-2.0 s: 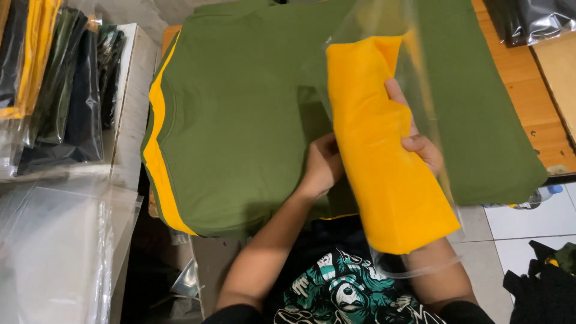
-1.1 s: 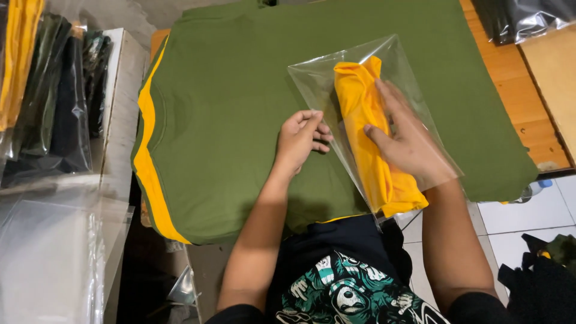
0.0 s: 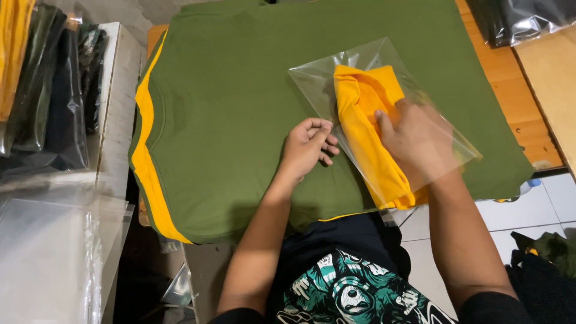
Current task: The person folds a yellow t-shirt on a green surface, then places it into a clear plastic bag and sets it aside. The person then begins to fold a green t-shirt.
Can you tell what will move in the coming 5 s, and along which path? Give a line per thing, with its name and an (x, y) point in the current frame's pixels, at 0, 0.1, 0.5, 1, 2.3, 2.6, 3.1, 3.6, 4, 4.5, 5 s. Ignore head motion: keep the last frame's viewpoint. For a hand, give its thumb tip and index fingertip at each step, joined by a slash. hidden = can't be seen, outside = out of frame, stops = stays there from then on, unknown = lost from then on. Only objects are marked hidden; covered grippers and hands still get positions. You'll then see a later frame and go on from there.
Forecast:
folded yellow t-shirt: (376, 137) (376, 136) (369, 139) (368, 136) (381, 133) (381, 136) (370, 135) (361, 114) (360, 112) (360, 112) (362, 128)
clear plastic bag: (380, 124) (378, 124) (371, 123) (370, 124) (375, 129) (377, 131) (370, 134) (366, 127) (363, 124) (367, 124) (367, 136)
left hand: (326, 126)/(330, 126) (325, 126)/(330, 125) (324, 129)/(328, 128) (323, 130)/(327, 129) (320, 126)/(321, 129) (312, 117)/(301, 111) (317, 125)/(289, 103) (317, 139)/(291, 109) (317, 139)/(292, 110) (313, 142)/(291, 111) (325, 168)/(324, 139)
right hand: (377, 115)/(397, 117) (378, 119)/(397, 133) (386, 133)/(372, 120) (364, 137)/(348, 126) (369, 160)/(352, 145) (356, 158)/(366, 123) (333, 174)/(336, 127) (324, 148)/(331, 103) (339, 172)/(374, 124) (338, 180)/(370, 133) (452, 181)/(447, 179)

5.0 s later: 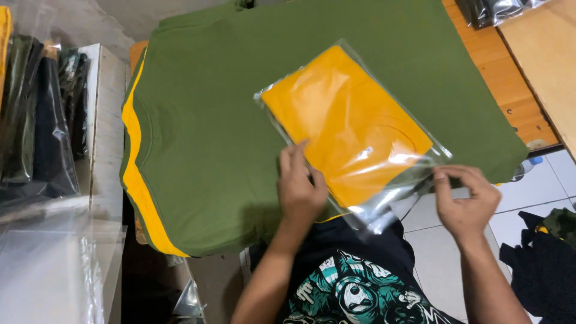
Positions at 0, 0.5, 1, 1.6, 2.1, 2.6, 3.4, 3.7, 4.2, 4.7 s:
folded yellow t-shirt: (345, 126) (356, 139) (353, 143) (354, 144) (358, 148) (368, 135) (399, 93) (460, 6) outside outside
clear plastic bag: (351, 133) (365, 141) (366, 144) (368, 145) (373, 144) (378, 131) (406, 83) outside outside outside
left hand: (311, 170)/(308, 141) (369, 194)/(375, 174) (341, 118)/(332, 87) (336, 124)/(319, 100) (332, 170)/(308, 135) (342, 159)/(315, 129) (375, 124)/(349, 93) (423, 57)/(391, 33) outside outside
right hand: (441, 171)/(436, 169) (394, 169)/(410, 143) (342, 152)/(377, 105) (344, 156)/(366, 109) (381, 152)/(394, 106) (470, 138)/(475, 148) (497, 40)/(495, 47) outside outside outside

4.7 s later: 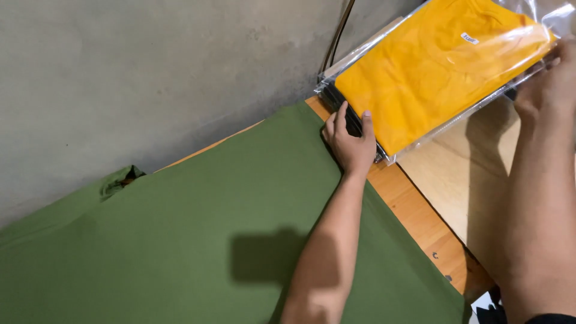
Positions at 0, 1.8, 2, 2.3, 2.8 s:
folded yellow t-shirt: (441, 70) (388, 111) stops
clear plastic bag: (448, 67) (388, 111) stops
left hand: (367, 114)/(347, 103) (333, 303)/(312, 244) (334, 306)/(313, 247) (334, 307)/(312, 248) outside/(210, 309)
right hand: (560, 37)/(546, 44) (362, 81)/(403, 28) unknown

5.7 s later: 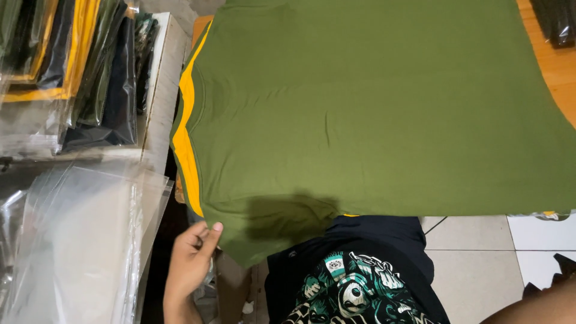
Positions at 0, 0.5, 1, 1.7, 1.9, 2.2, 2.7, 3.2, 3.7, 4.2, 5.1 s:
olive green t-shirt: (364, 112) (365, 93) (364, 78) (361, 69) (363, 69) (365, 65) (364, 69) (364, 69) (364, 69) (359, 61) (343, 63)
left hand: (219, 228)/(208, 242) (186, 166)/(188, 177) (198, 95)/(196, 94) (218, 80)/(208, 78) (207, 98)/(195, 96) (199, 110)/(196, 112) (253, 105)/(250, 99) (389, 103)/(378, 83) (380, 98)/(368, 73) (316, 152)/(303, 124) (197, 132)/(202, 117)

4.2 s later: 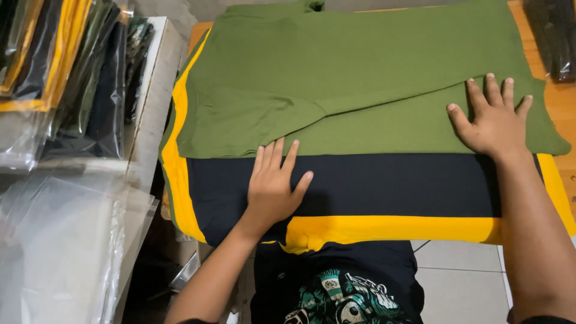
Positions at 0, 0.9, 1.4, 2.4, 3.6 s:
olive green t-shirt: (360, 86) (343, 83) (337, 86) (349, 88) (357, 85)
left hand: (311, 174)/(299, 143) (188, 143)/(194, 128) (187, 141)/(193, 128) (254, 67)/(247, 52) (212, 104)/(203, 103)
right hand: (450, 106)/(468, 80) (299, 152)/(287, 143) (260, 118)/(263, 99) (293, 45)/(307, 48) (476, 60)/(488, 70)

